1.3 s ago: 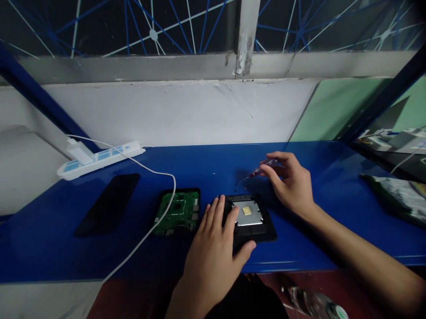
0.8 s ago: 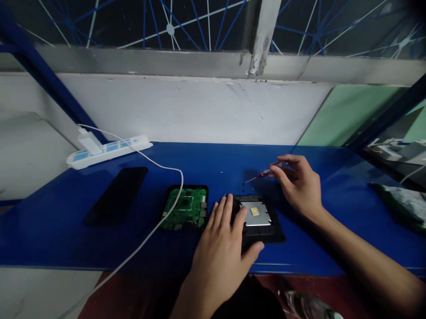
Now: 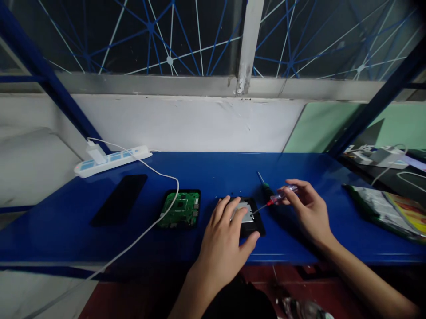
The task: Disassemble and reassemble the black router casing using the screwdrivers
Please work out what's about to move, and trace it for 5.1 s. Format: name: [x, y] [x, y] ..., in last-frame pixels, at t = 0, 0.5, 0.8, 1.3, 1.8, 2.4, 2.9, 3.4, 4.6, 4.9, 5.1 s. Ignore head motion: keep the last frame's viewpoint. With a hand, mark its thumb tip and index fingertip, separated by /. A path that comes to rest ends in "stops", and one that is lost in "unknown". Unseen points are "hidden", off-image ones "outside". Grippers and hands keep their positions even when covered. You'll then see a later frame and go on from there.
screwdriver with clear purple handle and red collar: [274, 199] [274, 202] [274, 201] [275, 203] [276, 202] [273, 202] [259, 188] [258, 194] stops
left hand: [251, 233]/[247, 211] [252, 234]/[246, 214] [253, 235]/[247, 218] [254, 237]/[253, 223] [253, 235]/[249, 222] stops
right hand: [284, 188]/[286, 182] [285, 192]/[287, 186] [285, 192]/[287, 186] [286, 193]/[288, 187] [288, 191]/[290, 186] [282, 192]/[283, 183] [260, 175]/[257, 161] [257, 182]/[257, 168] [260, 176]/[257, 164] [259, 178]/[256, 166] [260, 180]/[257, 167]

